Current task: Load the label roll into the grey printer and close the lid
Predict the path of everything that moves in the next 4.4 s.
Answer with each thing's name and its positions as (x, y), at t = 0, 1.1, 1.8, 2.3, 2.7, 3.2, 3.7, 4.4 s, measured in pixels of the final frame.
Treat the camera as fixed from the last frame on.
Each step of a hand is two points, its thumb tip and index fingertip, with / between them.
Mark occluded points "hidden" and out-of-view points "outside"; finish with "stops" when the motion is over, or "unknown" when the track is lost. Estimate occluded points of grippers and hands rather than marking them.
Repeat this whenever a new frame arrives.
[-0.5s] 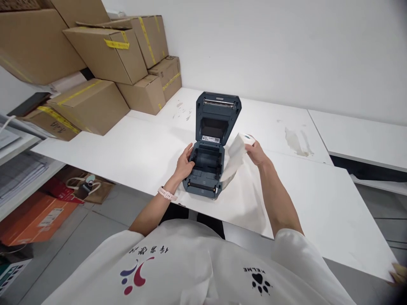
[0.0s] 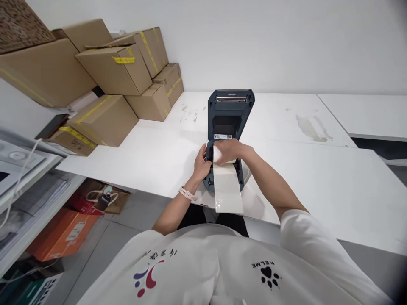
grey label printer with hinged lid: (226, 136) (224, 143) (223, 161) (224, 162) (225, 163) (223, 163) (225, 163) (227, 150)
left hand: (210, 164)/(205, 143) (217, 173)/(205, 157) (194, 169)/(196, 162) (210, 175)/(201, 164) (203, 183)/(200, 180) (214, 193)/(213, 210) (207, 181)/(203, 168) (207, 159)/(204, 145)
right hand: (218, 162)/(216, 152) (235, 163)/(230, 162) (242, 161)/(233, 157) (238, 178)/(239, 159) (240, 178)/(234, 164) (232, 179)/(226, 170) (232, 184)/(236, 169) (247, 161)/(262, 137)

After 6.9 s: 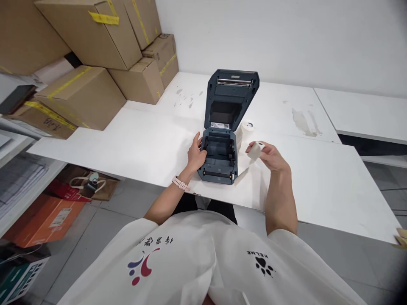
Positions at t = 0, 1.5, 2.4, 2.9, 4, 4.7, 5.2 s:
grey label printer with hinged lid: (221, 132) (220, 132) (221, 133) (221, 153) (220, 152) (222, 138) (219, 133)
small white label roll: (257, 149) (216, 153) stops
left hand: (205, 152)/(199, 132) (211, 150)/(204, 133) (201, 165)/(195, 155) (214, 161)/(203, 146) (195, 172)/(199, 183) (209, 151)/(205, 140) (208, 151)/(205, 135)
right hand: (254, 152)/(248, 146) (202, 183)/(206, 168) (278, 84)/(249, 83) (232, 166)/(231, 154) (216, 169)/(218, 163) (252, 106)/(268, 74) (224, 126)/(217, 126)

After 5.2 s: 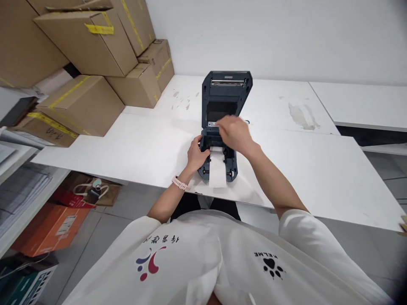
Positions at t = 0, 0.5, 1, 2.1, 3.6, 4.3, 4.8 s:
grey label printer with hinged lid: (217, 132) (218, 130) (219, 130) (220, 125) (219, 127) (218, 150) (219, 151)
large white label roll: (246, 122) (246, 122) (246, 122) (215, 143) (218, 148) stops
small white label roll: (217, 150) (225, 154) (252, 142) hidden (252, 144) stops
left hand: (207, 150)/(203, 135) (203, 152)/(199, 134) (203, 152)/(201, 135) (203, 151)/(199, 134) (214, 165)/(199, 150) (206, 161)/(196, 152) (202, 176)/(199, 174)
right hand: (221, 125)/(214, 125) (228, 157)/(217, 151) (251, 148)/(253, 138) (211, 152)/(209, 140) (255, 75)/(234, 78) (232, 162)/(229, 147) (233, 163)/(228, 156)

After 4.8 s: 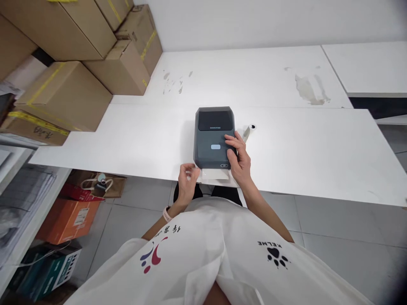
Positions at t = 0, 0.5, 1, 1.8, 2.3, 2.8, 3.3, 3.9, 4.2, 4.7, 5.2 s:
grey label printer with hinged lid: (214, 139) (214, 138) (215, 138) (216, 127) (214, 113) (214, 111) (214, 115) stops
large white label roll: (211, 136) (211, 136) (211, 136) (211, 136) (211, 136) (210, 133) (259, 90) (246, 105) stops
small white label roll: (252, 128) (252, 128) (252, 128) (252, 128) (252, 128) (252, 128) (252, 128) (252, 128) (258, 124) (211, 136) (212, 140)
left hand: (198, 166)/(196, 164) (211, 175)/(209, 185) (196, 160)/(193, 146) (187, 141)/(190, 125) (201, 140)/(196, 123) (200, 140)/(190, 120) (200, 139)/(192, 121) (200, 139)/(192, 120) (201, 140)/(192, 121) (201, 140)/(192, 121) (205, 137)/(198, 122)
right hand: (230, 151)/(224, 143) (220, 156)/(216, 148) (225, 159)/(226, 143) (243, 142)/(248, 116) (228, 71)/(248, 30) (210, 143)/(202, 127) (252, 102)/(258, 80) (252, 129)/(252, 116) (249, 131)/(242, 122) (211, 137)/(206, 130) (204, 173)/(203, 155)

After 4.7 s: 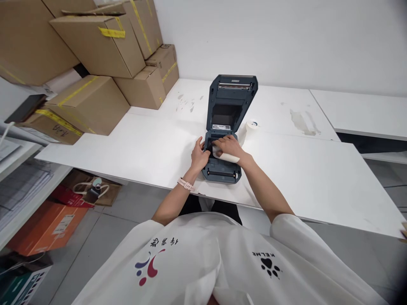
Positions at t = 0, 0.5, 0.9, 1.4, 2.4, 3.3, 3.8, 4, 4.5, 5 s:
grey label printer with hinged lid: (223, 131) (223, 133) (223, 132) (223, 132) (223, 153) (223, 153) (227, 148) (225, 138) (224, 132) (223, 131)
left hand: (209, 153)/(202, 136) (214, 151)/(208, 137) (214, 151)/(207, 137) (218, 157)/(207, 143) (219, 161)/(205, 147) (213, 179)/(213, 191) (198, 159)/(199, 154) (209, 151)/(201, 138) (213, 153)/(207, 137) (208, 154)/(208, 136)
right hand: (218, 152)/(214, 145) (211, 184)/(212, 166) (214, 184)/(214, 170) (230, 172)/(228, 164) (234, 163)/(229, 153) (225, 167)/(223, 162) (235, 172)/(244, 147) (244, 126)/(254, 96) (243, 94)/(244, 77) (219, 157)/(211, 154)

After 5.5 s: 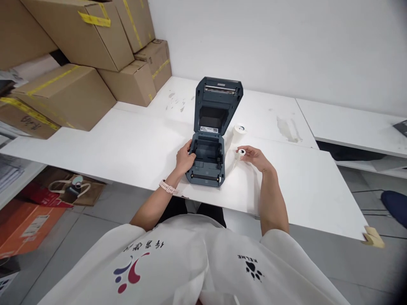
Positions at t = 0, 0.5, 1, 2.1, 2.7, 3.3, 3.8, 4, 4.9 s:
grey label printer with hinged lid: (210, 136) (210, 136) (212, 125) (210, 135) (209, 135) (207, 155) (209, 156) (209, 158) (207, 159)
large white label roll: (238, 133) (240, 132) (206, 144) (206, 151) (206, 151) hidden hidden hidden hidden
left hand: (193, 156)/(195, 138) (193, 156)/(193, 139) (193, 156)/(194, 139) (195, 154)/(194, 139) (202, 178)/(189, 161) (195, 140)/(191, 123) (203, 147)/(197, 132) (194, 155)/(186, 140) (204, 195)/(202, 202)
right hand: (239, 159)/(238, 150) (234, 136)/(239, 128) (213, 155)/(205, 140) (195, 179)/(196, 166) (252, 82)/(240, 76) (220, 157)/(219, 140) (220, 164)/(226, 146) (219, 166)/(224, 149) (213, 171)/(205, 165)

